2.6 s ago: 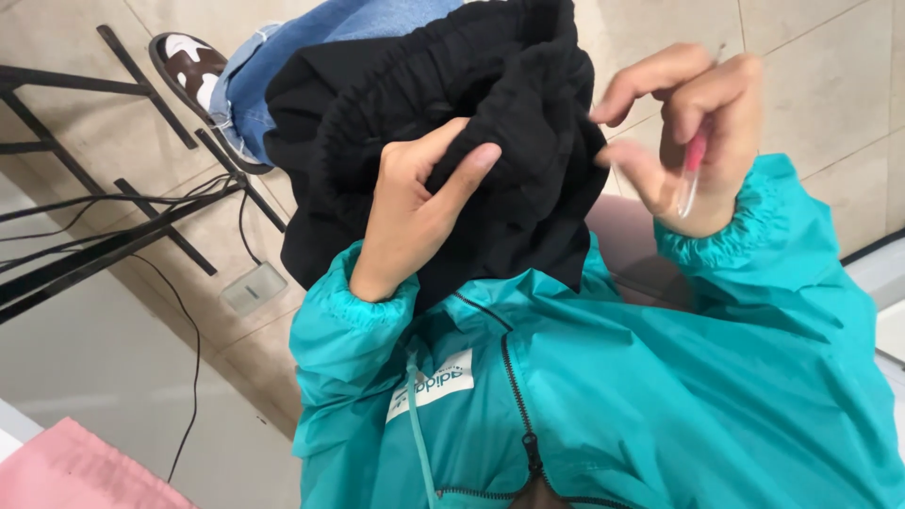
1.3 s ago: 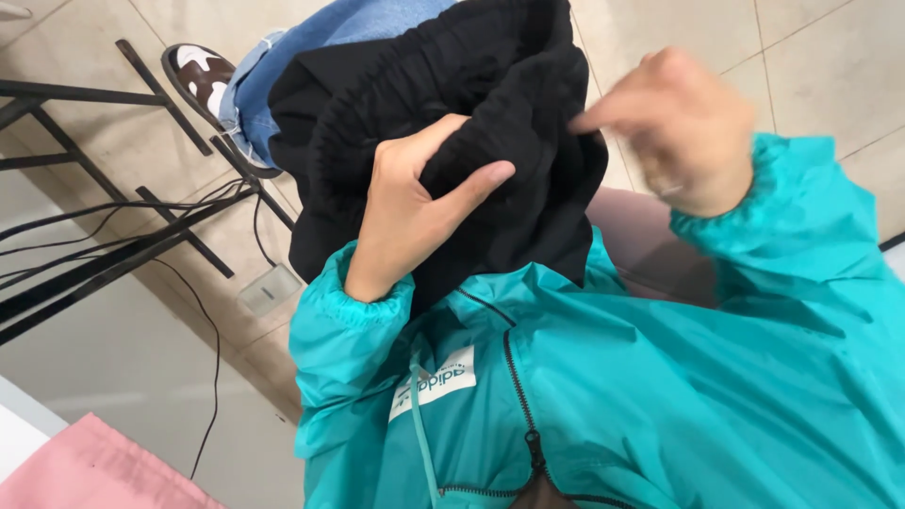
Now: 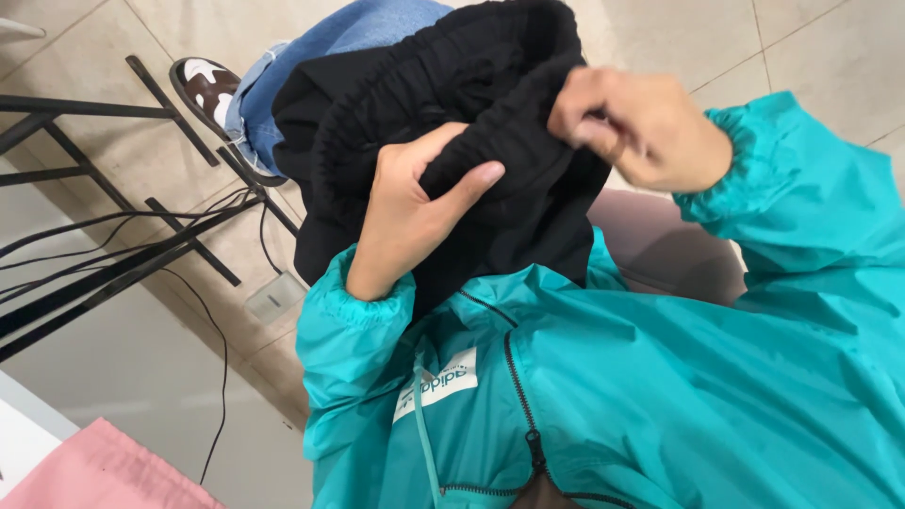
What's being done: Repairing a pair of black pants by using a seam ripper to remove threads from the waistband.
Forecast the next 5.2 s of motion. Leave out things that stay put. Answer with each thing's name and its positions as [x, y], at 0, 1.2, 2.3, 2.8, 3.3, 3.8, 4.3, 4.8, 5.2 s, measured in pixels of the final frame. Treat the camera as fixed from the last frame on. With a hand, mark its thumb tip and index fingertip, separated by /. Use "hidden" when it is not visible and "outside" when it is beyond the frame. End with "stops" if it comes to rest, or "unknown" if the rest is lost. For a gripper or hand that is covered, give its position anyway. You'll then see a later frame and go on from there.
black pants: [450, 153] [463, 151] [453, 179] [434, 160] [435, 166] [434, 160] [433, 159] [430, 163] [437, 165]
red and clear seam ripper: [626, 136] [668, 128] hidden hidden hidden hidden [575, 170] [572, 200] [567, 194]
left hand: [499, 169]/[495, 147] [510, 156]/[518, 137] [399, 173]/[392, 137] [517, 258]/[482, 214] [450, 170]/[435, 148] [454, 157]/[434, 126] [514, 171]/[499, 156] [502, 181]/[496, 164] [523, 176]/[516, 158]
right hand: [570, 127]/[572, 121] [610, 113]/[614, 96] [580, 105]/[596, 74] [593, 157]/[581, 154] [598, 202]/[585, 194] [563, 186]/[580, 164] [538, 123]/[544, 122] [520, 161]/[525, 149] [538, 134]/[539, 136]

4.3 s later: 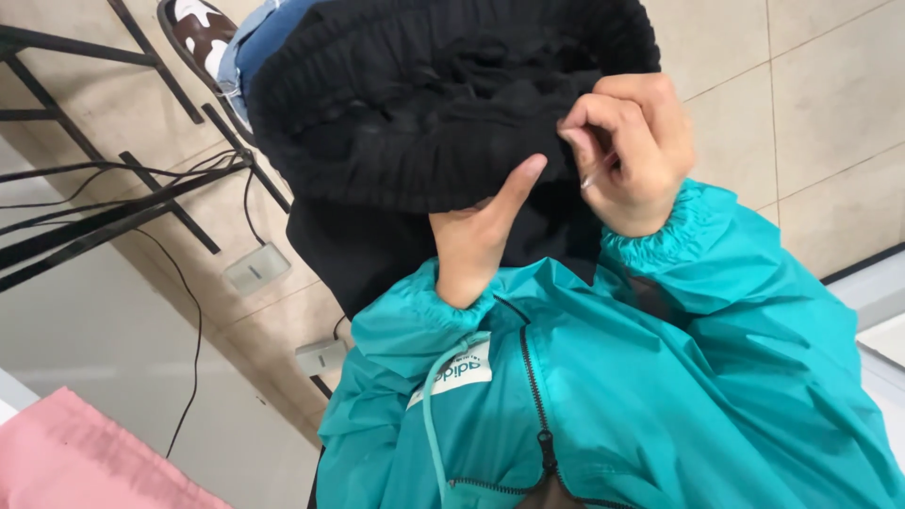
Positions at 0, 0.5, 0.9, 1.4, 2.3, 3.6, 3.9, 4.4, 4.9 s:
black pants: [452, 141] [450, 145] [458, 149] [464, 149] [457, 143] [413, 124] stops
red and clear seam ripper: [601, 168] [599, 199] [596, 193] [591, 183] [731, 150] [552, 54] [548, 54] [556, 55] [555, 52]
left hand: [539, 163]/[524, 146] [523, 173]/[519, 154] [546, 169]/[543, 150] [463, 165]/[460, 122] [516, 131]/[492, 108] [429, 100]/[417, 89] [429, 103]/[423, 92] [422, 98]/[414, 82] [428, 100]/[419, 85]
right hand: [566, 115]/[577, 114] [545, 154]/[558, 141] [571, 126]/[575, 128] [536, 174]/[567, 156] [874, 85]/[721, 98] [569, 24]/[560, 50] [563, 23]/[557, 47] [574, 21]/[566, 52] [576, 19]/[564, 45]

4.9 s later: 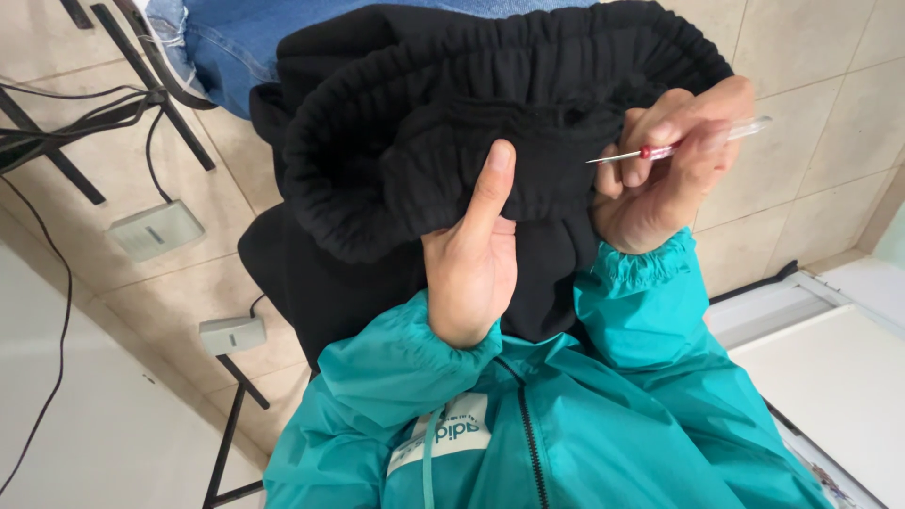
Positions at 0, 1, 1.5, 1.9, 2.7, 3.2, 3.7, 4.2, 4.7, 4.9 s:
black pants: [467, 173] [469, 178] [470, 176] [474, 177] [477, 179] [474, 180] [482, 185] [528, 209] [576, 265] [583, 265]
red and clear seam ripper: [670, 148] [738, 163] [693, 145] [646, 210] [615, 238] [615, 236] [726, 228] [734, 168] outside [861, 144]
left hand: [502, 165]/[492, 138] [553, 198]/[543, 175] [518, 179]/[511, 157] [511, 188]/[496, 163] [519, 197]/[514, 175] [518, 198]/[512, 176] [535, 206]/[526, 178] [513, 305]/[524, 274] [412, 285]/[403, 287] [509, 294]/[472, 258]
right hand: [726, 133]/[673, 137] [810, 156]/[745, 166] [755, 146]/[700, 144] [652, 216]/[673, 202] [586, 228]/[642, 231] [583, 230]/[640, 233] [683, 263]/[686, 228] [670, 176]/[679, 155] [841, 131]/[824, 134] [793, 114]/[782, 126]

